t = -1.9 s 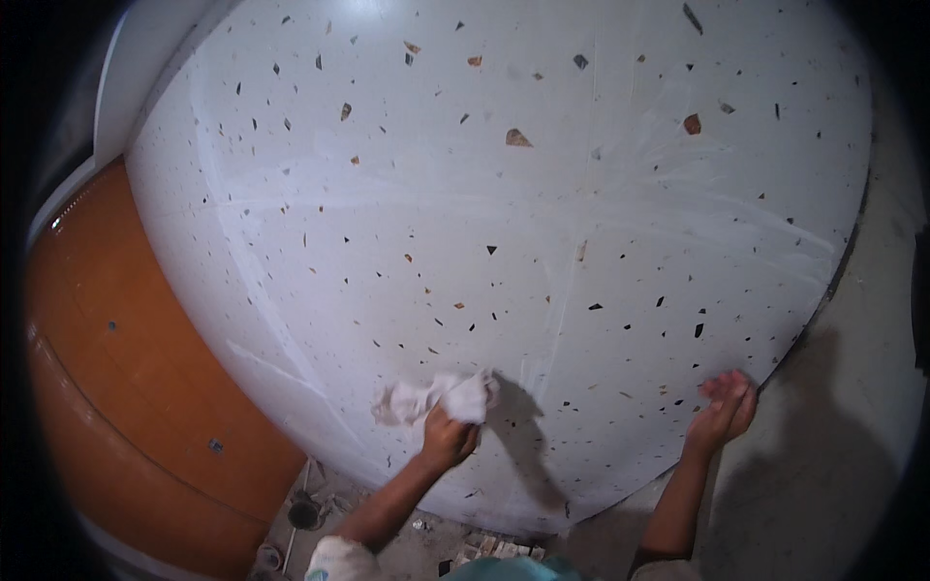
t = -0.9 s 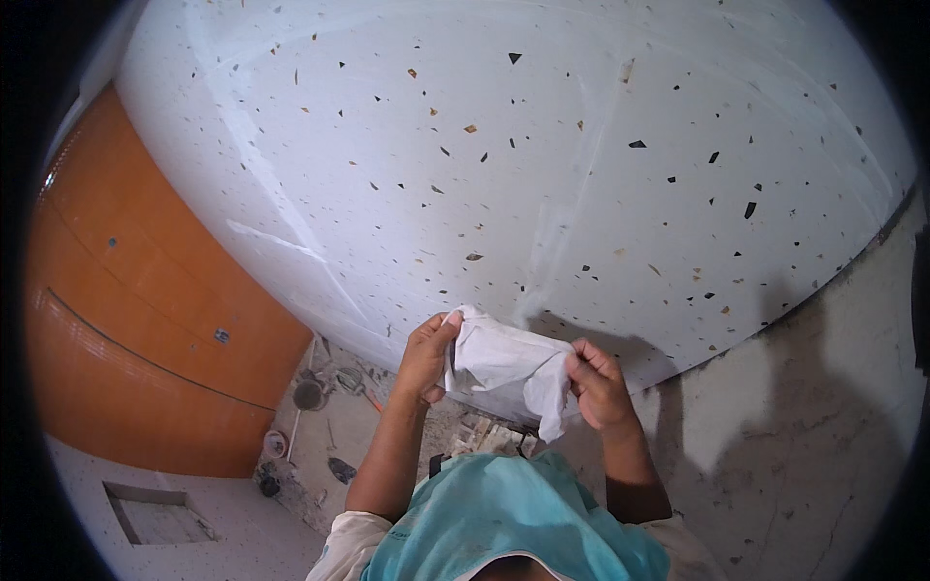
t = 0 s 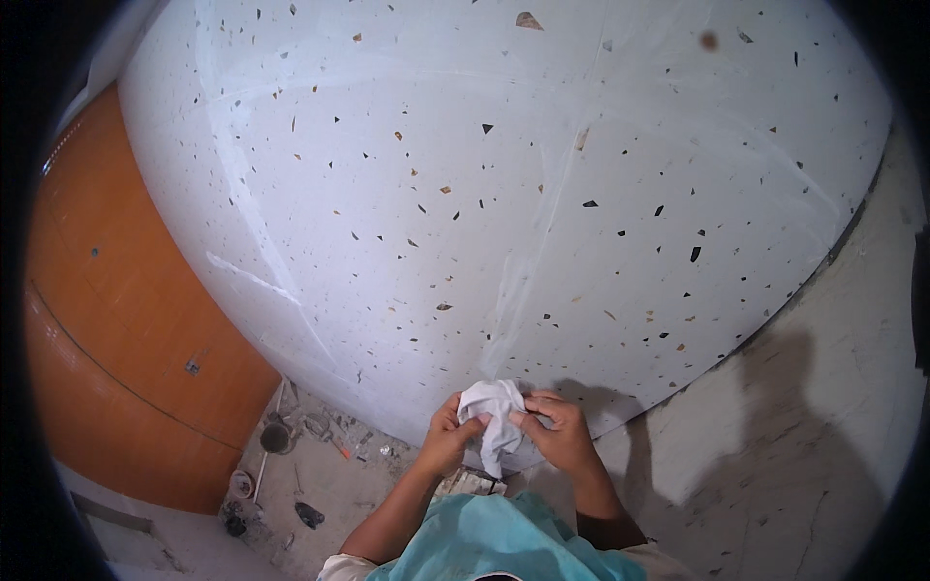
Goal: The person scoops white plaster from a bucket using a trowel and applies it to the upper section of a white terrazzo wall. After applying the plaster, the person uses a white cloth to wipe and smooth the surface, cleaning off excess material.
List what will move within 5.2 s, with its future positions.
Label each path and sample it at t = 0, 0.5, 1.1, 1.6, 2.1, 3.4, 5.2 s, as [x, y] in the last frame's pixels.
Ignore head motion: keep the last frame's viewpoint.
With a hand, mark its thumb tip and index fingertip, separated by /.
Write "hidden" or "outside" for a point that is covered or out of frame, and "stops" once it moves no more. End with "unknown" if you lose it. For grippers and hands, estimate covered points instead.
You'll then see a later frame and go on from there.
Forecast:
white cloth: [493, 414] [467, 328] [412, 119] [464, 129] [530, 145] [510, 156] [456, 350]
left hand: [486, 416]/[489, 396] [471, 338]/[462, 321] [396, 144]/[403, 96] [438, 149]/[467, 105] [512, 155]/[541, 129] [526, 187]/[547, 180] [464, 375]/[481, 361]
right hand: [520, 412]/[522, 394] [567, 380]/[569, 368] [730, 303]/[733, 298] [730, 311]/[732, 308] [724, 315]/[728, 309] [728, 316]/[729, 310] [729, 301]/[738, 302]

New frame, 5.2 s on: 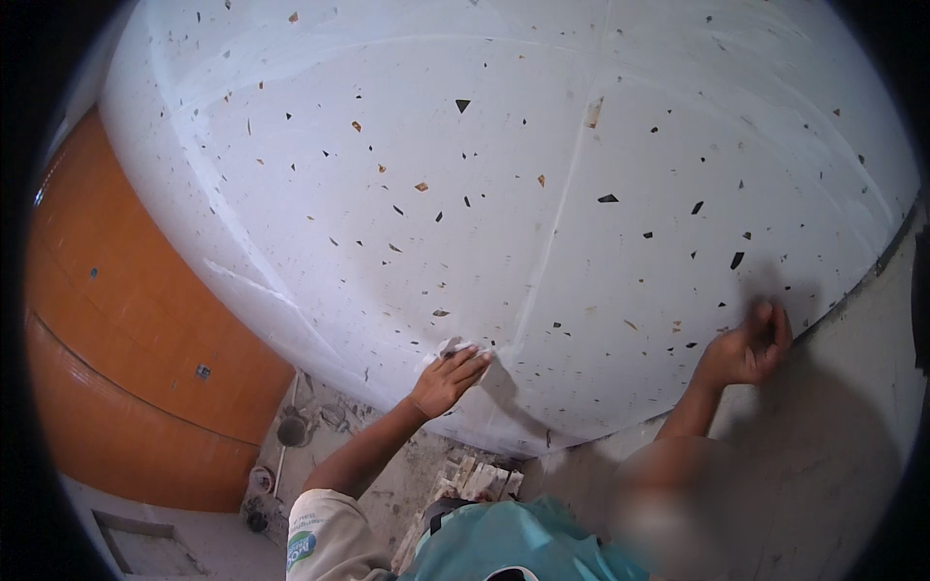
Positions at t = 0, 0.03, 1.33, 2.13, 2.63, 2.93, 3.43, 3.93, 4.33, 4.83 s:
white cloth: [458, 353] [451, 358] [490, 276] [498, 329] [496, 353] [490, 368] [472, 405] [496, 406] [504, 396] [509, 378]
left hand: [467, 379]/[485, 364] [458, 385]/[476, 369] [501, 263]/[482, 256] [503, 322]/[487, 315] [494, 349]/[483, 342] [486, 366]/[479, 358] [473, 393]/[464, 396] [483, 394]/[483, 395] [496, 381]/[495, 381] [500, 359]/[501, 357]
right hand: [764, 306]/[773, 305] [763, 306]/[772, 306] [742, 306]/[771, 307] [746, 311]/[767, 310] [749, 311]/[772, 311] [756, 314]/[779, 316] [761, 301]/[782, 306] stops

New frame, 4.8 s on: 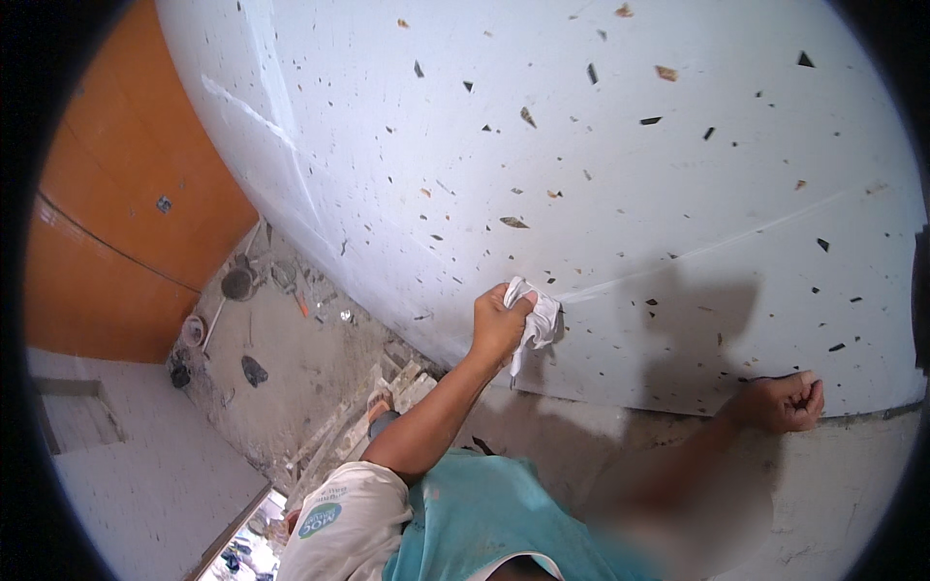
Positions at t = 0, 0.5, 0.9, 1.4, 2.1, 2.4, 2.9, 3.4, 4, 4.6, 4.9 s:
white cloth: [535, 320] [510, 334] [519, 356] [516, 372] [502, 361] [489, 376] [508, 411] [548, 384] [533, 396] [857, 375] [865, 383]
left hand: [534, 296]/[534, 292] [511, 293]/[516, 278] [479, 327]/[511, 315] [504, 361]/[496, 322] [462, 325]/[469, 331] [490, 324]/[493, 331] [480, 305]/[471, 293] [490, 401]/[497, 376] [525, 361]/[520, 341] [531, 58]/[520, 34] [580, 51]/[567, 13]
right hand: [811, 377]/[818, 381] [773, 383]/[785, 379] [518, 414]/[516, 404] [536, 411]/[548, 401] [537, 429]/[545, 405] [499, 417]/[528, 364] [587, 382]/[564, 383] [609, 378]/[593, 362] [542, 401]/[556, 371] [858, 364]/[879, 377] [854, 381]/[876, 387]

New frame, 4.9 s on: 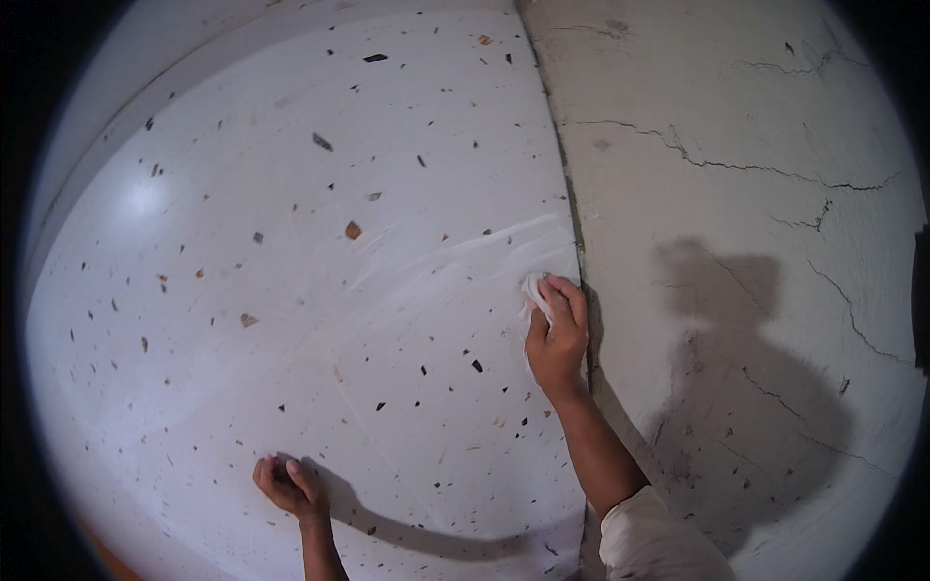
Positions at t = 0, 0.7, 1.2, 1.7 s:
white cloth: [538, 296] [558, 293] [533, 289] [480, 304]
right hand: [538, 308]/[540, 281] [563, 290]/[563, 259] [539, 302]/[531, 269] [490, 324]/[476, 291]

